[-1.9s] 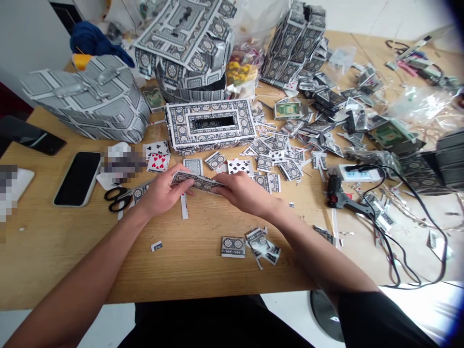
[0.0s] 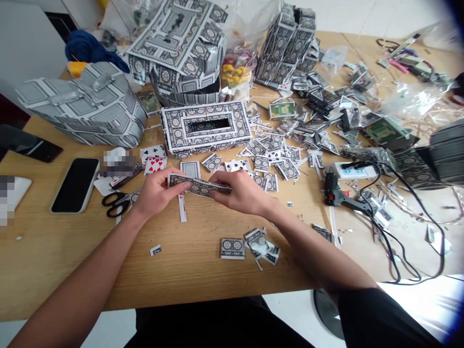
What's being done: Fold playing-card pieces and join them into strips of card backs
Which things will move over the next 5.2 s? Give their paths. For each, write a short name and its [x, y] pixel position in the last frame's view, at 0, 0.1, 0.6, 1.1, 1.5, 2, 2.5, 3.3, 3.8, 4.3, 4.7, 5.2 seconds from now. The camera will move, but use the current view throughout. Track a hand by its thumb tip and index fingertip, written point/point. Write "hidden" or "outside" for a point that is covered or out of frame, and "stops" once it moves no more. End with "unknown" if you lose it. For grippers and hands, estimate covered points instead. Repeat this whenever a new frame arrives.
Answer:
folded playing-card piece: [181, 182] [181, 183] [182, 185] [179, 182] [180, 180] [176, 181] [179, 185] [180, 186] [181, 186] [182, 195] [184, 200] [185, 195]
left hand: [192, 184]/[187, 183] [192, 184]/[189, 182] [192, 185]/[189, 186] [186, 181]/[183, 185] [190, 179]/[187, 181] [188, 181]/[180, 183] [190, 183]/[177, 187] [190, 187]/[186, 192] [191, 186]/[187, 191] [191, 196]/[180, 203] [193, 199]/[182, 206] [192, 192]/[186, 197]
right hand: [215, 193]/[211, 191] [215, 193]/[208, 190] [213, 193]/[212, 192] [215, 192]/[219, 190] [214, 194]/[216, 188] [214, 191]/[210, 183] [202, 202]/[198, 174] [205, 198]/[198, 172] [205, 198]/[197, 172] [207, 199]/[195, 177] [206, 201]/[192, 184] [207, 200]/[193, 179]

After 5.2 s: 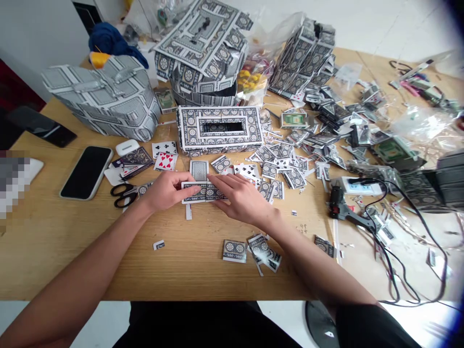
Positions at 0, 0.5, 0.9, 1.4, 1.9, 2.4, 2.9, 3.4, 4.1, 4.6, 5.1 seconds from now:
long strip of joined card backs: [217, 193] [216, 194] [221, 193] [220, 196] [219, 195] [217, 196] [221, 192] [216, 188] [216, 188] [220, 197] [221, 179]
folded playing-card piece: [194, 192] [195, 192] [197, 184] [198, 187] [198, 184] [196, 187] [203, 181] hidden hidden hidden hidden
folded playing-card piece: [221, 164] [221, 164] [221, 164] [221, 164] [221, 164] [221, 164] [221, 164] [219, 164] [216, 163] [197, 174] [189, 165]
left hand: [202, 190]/[194, 194] [205, 190]/[199, 193] [205, 186]/[199, 188] [204, 188]/[200, 189] [203, 185]/[200, 185] [201, 186]/[197, 186] [199, 177]/[198, 180] [196, 177]/[193, 181] [194, 178]/[193, 182] [198, 180]/[200, 168] [188, 170]/[185, 150]
right hand: [215, 199]/[203, 178] [211, 204]/[202, 179] [218, 192]/[223, 192] [219, 193]/[225, 194] [217, 192]/[223, 193] [214, 194]/[222, 196] [230, 190]/[229, 191] [220, 166]/[228, 160] [216, 168]/[224, 163] [204, 171]/[212, 174] [216, 170]/[221, 174]

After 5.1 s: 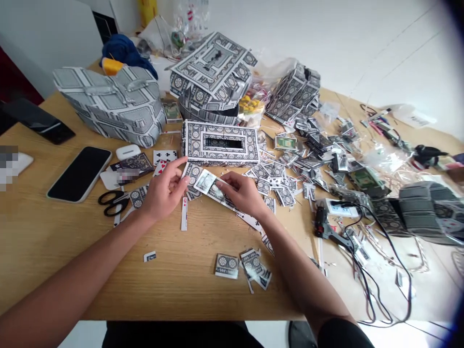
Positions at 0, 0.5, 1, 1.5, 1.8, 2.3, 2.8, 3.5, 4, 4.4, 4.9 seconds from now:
long strip of joined card backs: [219, 191] [221, 191] [222, 191] [221, 191] [219, 192] [219, 193] [219, 192] [219, 195] [223, 199] [226, 211] [226, 210]
folded playing-card piece: [191, 176] [191, 175] [191, 174] [192, 174] [190, 176] [191, 176] [192, 177] [192, 179] [195, 182] [199, 188] [199, 189]
left hand: [189, 180]/[188, 161] [189, 177]/[188, 161] [189, 177]/[188, 161] [190, 177]/[188, 160] [189, 176]/[186, 164] [189, 176]/[185, 165] [191, 176]/[185, 166] [192, 177]/[187, 168] [195, 181]/[191, 172] [199, 188]/[197, 177] [199, 189]/[199, 178]
right hand: [216, 183]/[220, 187] [218, 183]/[223, 187] [219, 183]/[224, 187] [218, 183]/[224, 187] [218, 184]/[224, 189] [218, 184]/[224, 189] [219, 184]/[224, 188] [216, 187]/[221, 191] [217, 191]/[221, 194] [213, 190]/[218, 200] [215, 192]/[216, 200]

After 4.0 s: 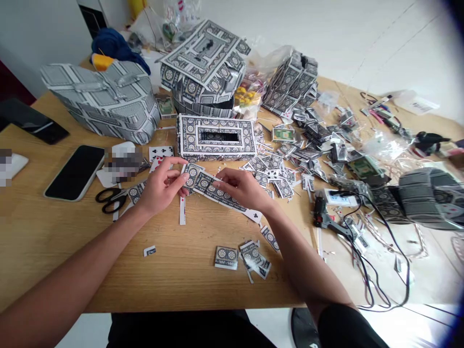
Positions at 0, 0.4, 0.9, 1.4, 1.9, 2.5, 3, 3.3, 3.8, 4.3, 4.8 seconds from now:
long strip of joined card backs: [220, 192] [223, 204] [223, 203] [220, 203] [220, 202] [219, 204] [224, 204] stops
folded playing-card piece: [191, 176] [195, 182] [195, 184] [194, 184] [194, 184] [195, 185] [195, 188] [196, 192] [194, 200] [197, 200] [198, 192]
left hand: [191, 175]/[186, 166] [195, 182]/[193, 172] [195, 183]/[195, 172] [197, 184]/[195, 173] [196, 182]/[194, 171] [197, 184]/[197, 172] [192, 184]/[198, 179] [191, 192]/[200, 185] [196, 204]/[195, 203] [199, 204]/[197, 202] [193, 187]/[201, 179]
right hand: [213, 184]/[218, 187] [210, 184]/[215, 193] [211, 186]/[213, 193] [207, 183]/[212, 193] [205, 192]/[222, 196] [203, 192]/[221, 197] [206, 195]/[223, 198] [208, 201]/[219, 202] [208, 206]/[217, 207] [208, 204]/[215, 206] [209, 201]/[226, 203]

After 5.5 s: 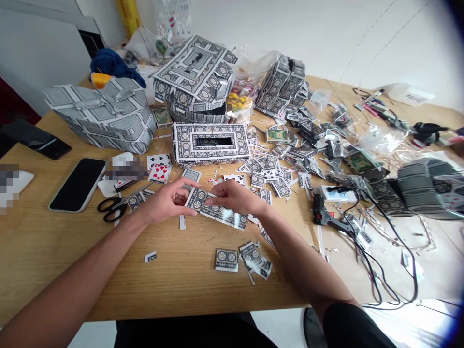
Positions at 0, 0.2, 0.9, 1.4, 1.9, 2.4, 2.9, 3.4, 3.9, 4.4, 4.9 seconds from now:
long strip of joined card backs: [223, 212] [223, 212] [218, 207] [220, 211] [225, 197] [222, 190] [222, 191] [221, 194] stops
folded playing-card piece: [196, 199] [195, 198] [192, 193] [190, 195] [174, 178] [186, 183] stops
left hand: [197, 214]/[198, 189] [199, 213]/[198, 189] [201, 206]/[199, 180] [196, 211]/[195, 185] [185, 184]/[187, 170] [192, 193]/[183, 194] [172, 184]/[186, 170] [185, 185]/[183, 173] [182, 183]/[180, 169] [182, 182]/[180, 168] [186, 184]/[183, 170]
right hand: [204, 204]/[223, 204] [203, 204]/[223, 202] [200, 196]/[220, 199] [202, 202]/[216, 203] [212, 187]/[231, 190] [214, 180]/[222, 187] [213, 184]/[224, 189] [211, 187]/[222, 193] [211, 187]/[222, 193] [212, 188]/[222, 194] [210, 191]/[219, 196]

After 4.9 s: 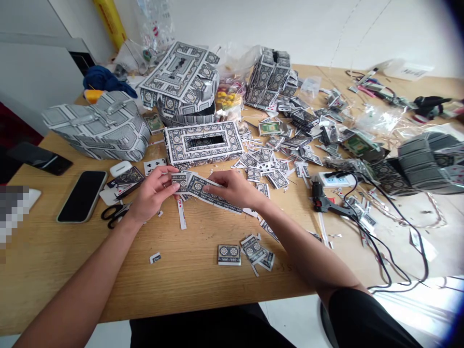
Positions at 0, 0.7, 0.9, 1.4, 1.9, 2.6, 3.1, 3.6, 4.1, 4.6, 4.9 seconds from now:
long strip of joined card backs: [215, 194] [222, 199] [222, 200] [222, 201] [221, 201] [221, 203] [222, 205] [221, 203] [220, 201] stops
folded playing-card piece: [181, 182] [187, 191] [187, 195] [188, 197] [188, 197] [192, 197] [196, 200] [194, 199] [193, 198] [192, 199] [191, 195]
left hand: [181, 185]/[178, 172] [187, 193]/[185, 181] [190, 196]/[188, 185] [191, 197]/[189, 186] [190, 199]/[189, 187] [195, 211]/[196, 187] [199, 214]/[199, 190] [196, 212]/[197, 188] [187, 197]/[193, 189] [188, 201]/[184, 189] [187, 194]/[184, 192]
right hand: [204, 189]/[215, 193] [207, 196]/[217, 198] [209, 197]/[215, 199] [208, 197]/[214, 200] [210, 199]/[214, 200] [207, 198]/[213, 201] [207, 200]/[213, 204] [209, 199]/[217, 202] [209, 199]/[219, 201] [207, 200]/[216, 202] [209, 195]/[218, 199]

